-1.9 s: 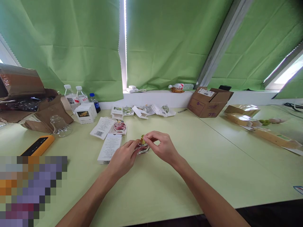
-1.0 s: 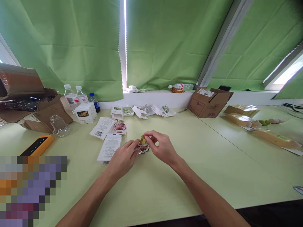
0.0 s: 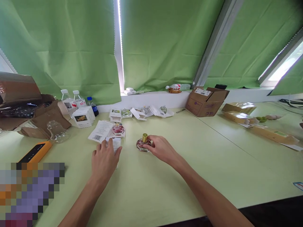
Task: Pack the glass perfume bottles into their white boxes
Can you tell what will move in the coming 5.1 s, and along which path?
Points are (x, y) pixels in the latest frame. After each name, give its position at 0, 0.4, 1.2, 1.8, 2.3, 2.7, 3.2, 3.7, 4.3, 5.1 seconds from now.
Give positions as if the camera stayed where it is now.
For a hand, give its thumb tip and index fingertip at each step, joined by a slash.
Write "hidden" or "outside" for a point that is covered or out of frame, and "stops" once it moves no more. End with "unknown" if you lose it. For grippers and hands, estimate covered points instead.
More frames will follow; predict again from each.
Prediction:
glass perfume bottle with gold cap: (143, 144) (149, 140) (149, 137) stops
white perfume box: (113, 148) (121, 155) (126, 160) (131, 155) (130, 147) (131, 142) (133, 142) (134, 142) (131, 143) (131, 142)
left hand: (119, 147)/(112, 141) (127, 151)/(118, 141) (127, 149)/(121, 145) (130, 150)/(126, 143) (131, 146)/(127, 134) (128, 147)/(127, 135) (129, 147)/(125, 133) (128, 147)/(131, 141) (129, 145)/(126, 139) (128, 144)/(127, 133)
right hand: (144, 144)/(147, 146) (149, 140)/(152, 141) (144, 148)/(149, 157) (140, 152)/(141, 158) (139, 151)/(137, 138) (142, 146)/(141, 136) (144, 145)/(139, 143) (143, 145)/(138, 142) (142, 145)/(138, 139) (141, 145)/(139, 133)

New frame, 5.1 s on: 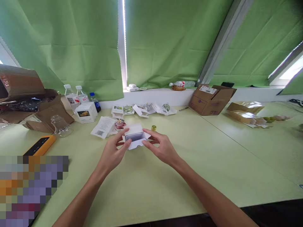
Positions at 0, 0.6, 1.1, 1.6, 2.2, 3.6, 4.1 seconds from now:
glass perfume bottle with gold cap: (153, 131) (153, 131) (153, 131) (153, 131) (153, 134) (155, 133) (159, 124)
left hand: (131, 139)/(130, 129) (129, 138)/(132, 131) (133, 140)/(132, 130) (132, 140)/(132, 131) (135, 142)/(132, 130) (132, 146)/(132, 141) (132, 144)/(132, 133)
right hand: (144, 141)/(142, 129) (145, 141)/(143, 128) (146, 139)/(143, 128) (159, 127)/(157, 122) (152, 136)/(152, 129) (154, 135)/(157, 136) (159, 127)/(160, 126)

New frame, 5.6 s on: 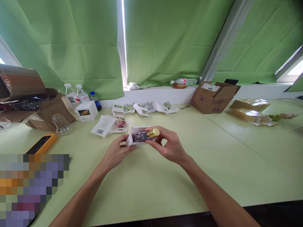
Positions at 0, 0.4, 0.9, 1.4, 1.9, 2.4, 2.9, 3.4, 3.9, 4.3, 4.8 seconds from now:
glass perfume bottle with gold cap: (144, 136) (143, 139) (140, 143) (140, 144) (139, 146) (138, 148) (138, 149) stops
white perfume box: (138, 137) (138, 139) (137, 142) (136, 143) (135, 144) (135, 146) stops
left hand: (136, 145)/(136, 139) (138, 148)/(137, 140) (137, 151)/(139, 142) (138, 150)/(139, 142) (138, 152)/(140, 142) (137, 153)/(141, 144) stops
right hand: (149, 142)/(147, 133) (147, 145)/(145, 136) (145, 150)/(141, 140) (144, 150)/(140, 141) (143, 152)/(138, 143) (143, 153)/(137, 146) (141, 157)/(135, 147) (144, 152)/(137, 147) (141, 153)/(139, 149) (140, 153)/(138, 149) (141, 151)/(138, 149)

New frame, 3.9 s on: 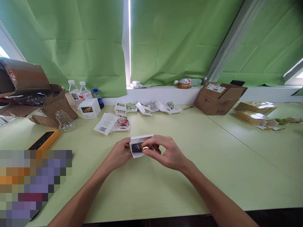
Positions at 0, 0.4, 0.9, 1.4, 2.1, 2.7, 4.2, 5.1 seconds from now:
white perfume box: (139, 146) (139, 146) (139, 146) (139, 146) (139, 146) (139, 143) (138, 139) (138, 139)
left hand: (140, 152)/(143, 144) (139, 153)/(143, 144) (139, 153)/(143, 144) (140, 153)/(143, 144) (139, 152)/(143, 144) (139, 152)/(143, 141) (132, 135)/(132, 133) (132, 134)/(133, 134)
right hand: (145, 152)/(143, 148) (144, 152)/(142, 148) (146, 150)/(142, 149) (146, 150)/(142, 147) (144, 150)/(141, 151) (149, 144)/(145, 143) (152, 136)/(148, 133) (150, 139)/(143, 133)

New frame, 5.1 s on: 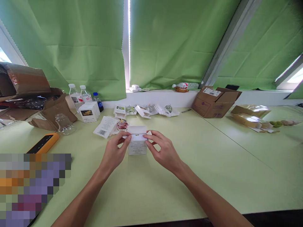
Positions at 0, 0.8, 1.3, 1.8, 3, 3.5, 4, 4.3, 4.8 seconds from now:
left hand: (131, 138)/(133, 137) (135, 142)/(135, 141) (135, 142)/(135, 141) (135, 143)/(135, 141) (136, 142)/(136, 136) (134, 139)/(136, 137) (134, 139)/(137, 135) (134, 139)/(137, 135) (137, 141)/(139, 137)
right hand: (149, 142)/(143, 137) (149, 142)/(142, 138) (149, 141)/(142, 138) (149, 141)/(142, 138) (147, 143)/(147, 127) (146, 142)/(143, 135) (146, 143)/(147, 128) (144, 144)/(142, 134) (145, 140)/(140, 140)

